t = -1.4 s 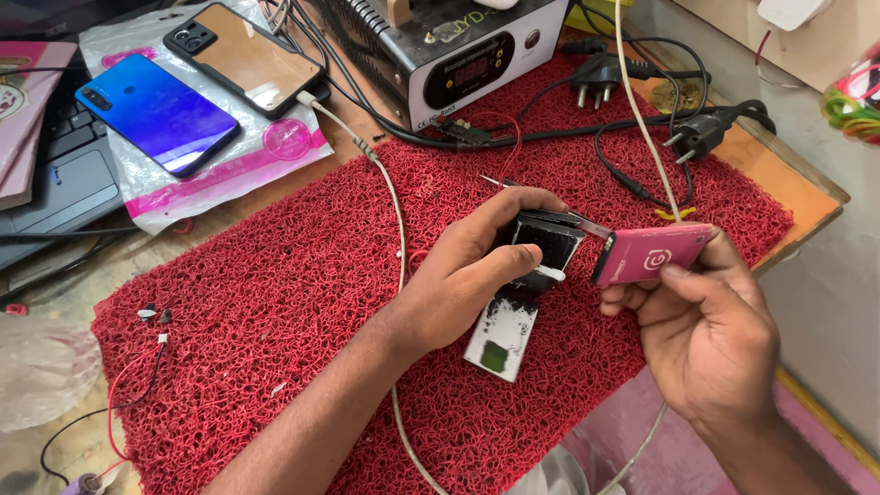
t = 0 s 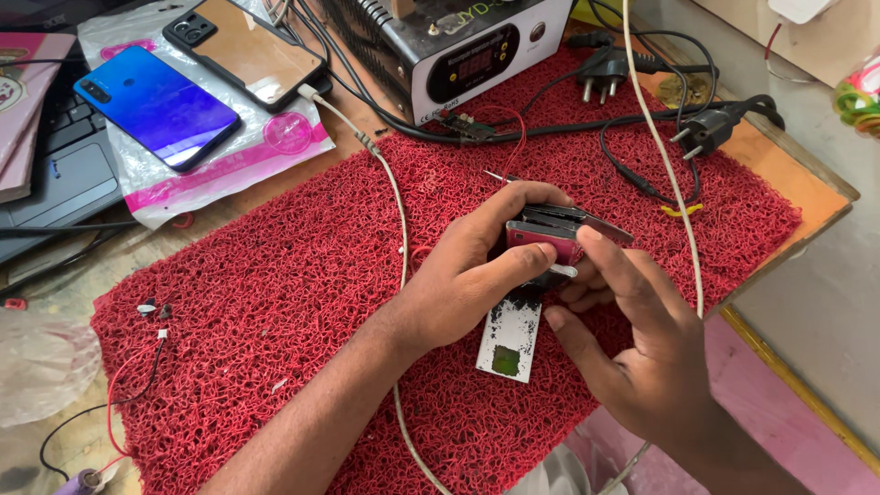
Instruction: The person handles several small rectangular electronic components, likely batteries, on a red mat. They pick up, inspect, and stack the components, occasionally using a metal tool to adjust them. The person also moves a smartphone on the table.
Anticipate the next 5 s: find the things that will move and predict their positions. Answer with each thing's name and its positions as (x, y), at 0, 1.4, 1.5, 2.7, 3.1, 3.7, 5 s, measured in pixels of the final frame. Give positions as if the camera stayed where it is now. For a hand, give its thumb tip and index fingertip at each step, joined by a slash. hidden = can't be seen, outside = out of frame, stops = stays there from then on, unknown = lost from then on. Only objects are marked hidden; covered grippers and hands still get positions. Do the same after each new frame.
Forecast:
stack of black phone batteries: (545, 231) (546, 254) (546, 256) (543, 267) (545, 262) (549, 262) (550, 246)
pink phone battery: (542, 243) (567, 235) (566, 239) (565, 250) (564, 254) (566, 252) (551, 248)
worn white and black battery: (510, 334) (541, 327) (564, 324) (596, 227) (569, 216) (565, 220) (559, 213)
left hand: (548, 252)/(566, 202) (551, 225)/(566, 203) (548, 220)/(565, 200) (549, 223)/(573, 200) (553, 226)/(573, 196) (557, 226)/(582, 188) (585, 275)/(568, 175)
right hand: (555, 316)/(584, 235) (574, 334)/(565, 317) (611, 306)/(588, 302) (626, 287)/(642, 217) (562, 312)/(583, 223) (546, 332)/(627, 208) (555, 313)/(591, 231)

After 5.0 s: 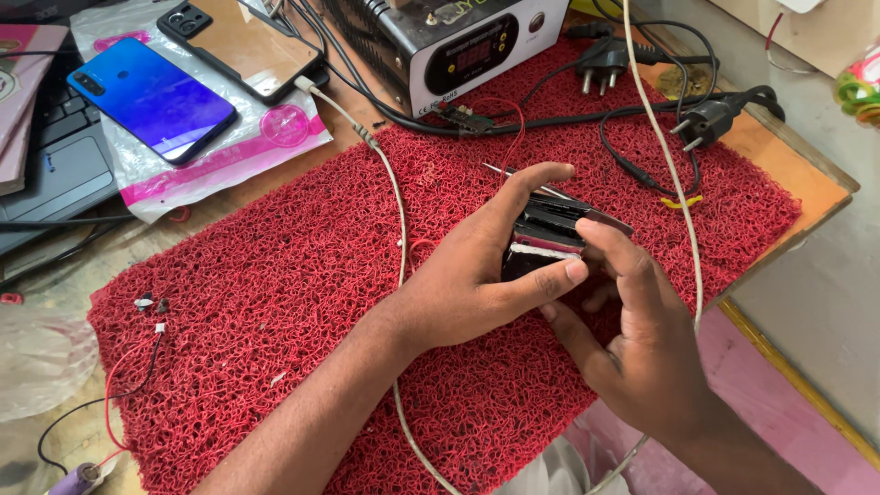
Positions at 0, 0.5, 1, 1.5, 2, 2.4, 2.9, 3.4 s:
left hand: (581, 269)/(564, 169) (581, 274)/(566, 171) (584, 275)/(565, 167) (572, 275)/(550, 182) (569, 276)/(557, 182) stops

